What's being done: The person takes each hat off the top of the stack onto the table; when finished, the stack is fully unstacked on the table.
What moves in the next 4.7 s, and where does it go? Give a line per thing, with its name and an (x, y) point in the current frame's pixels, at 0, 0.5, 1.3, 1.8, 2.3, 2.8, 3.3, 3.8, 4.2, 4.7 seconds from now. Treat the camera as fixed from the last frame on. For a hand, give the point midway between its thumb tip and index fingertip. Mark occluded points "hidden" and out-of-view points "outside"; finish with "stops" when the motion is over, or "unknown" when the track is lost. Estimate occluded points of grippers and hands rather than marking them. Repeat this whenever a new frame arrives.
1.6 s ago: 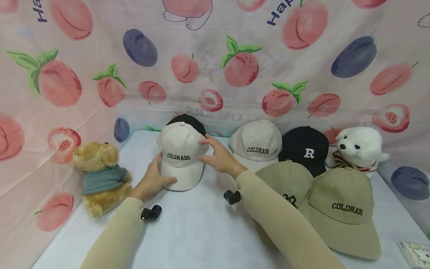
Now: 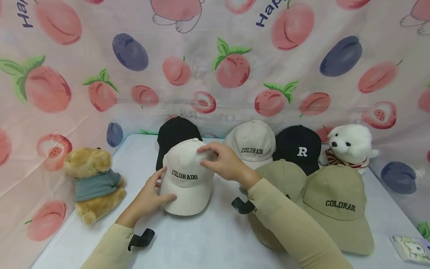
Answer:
white Colorado cap: (187, 176) (193, 184) (205, 190) (207, 193) (208, 196) (210, 200) (212, 204) (213, 205) (212, 210) (210, 208)
left hand: (173, 180) (177, 189) (186, 197) (189, 199) (190, 202) (191, 206) (193, 211) (194, 212) (192, 217) (191, 217)
right hand: (200, 157) (205, 159) (212, 158) (214, 160) (216, 162) (217, 166) (219, 169) (221, 171) stops

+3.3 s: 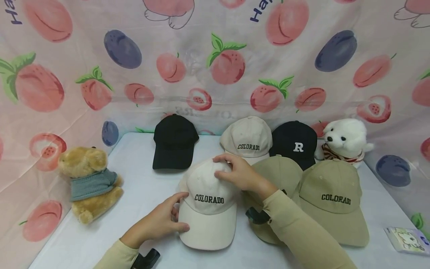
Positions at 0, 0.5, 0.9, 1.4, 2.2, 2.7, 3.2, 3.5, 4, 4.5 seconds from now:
left hand: (190, 208) (191, 209) (189, 214) (188, 214) (195, 209) (198, 209) (190, 198) (180, 177) (166, 155) (162, 152)

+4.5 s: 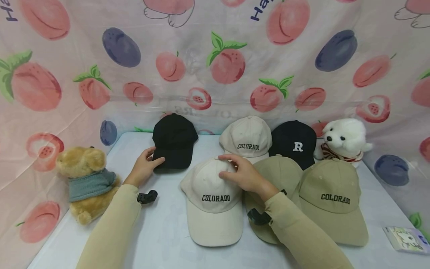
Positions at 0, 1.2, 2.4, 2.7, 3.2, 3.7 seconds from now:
plain black cap: (174, 141) (180, 142) (197, 142) (199, 143) (202, 143) (203, 142)
left hand: (161, 152) (167, 151) (188, 152) (190, 152) (192, 153) (193, 154)

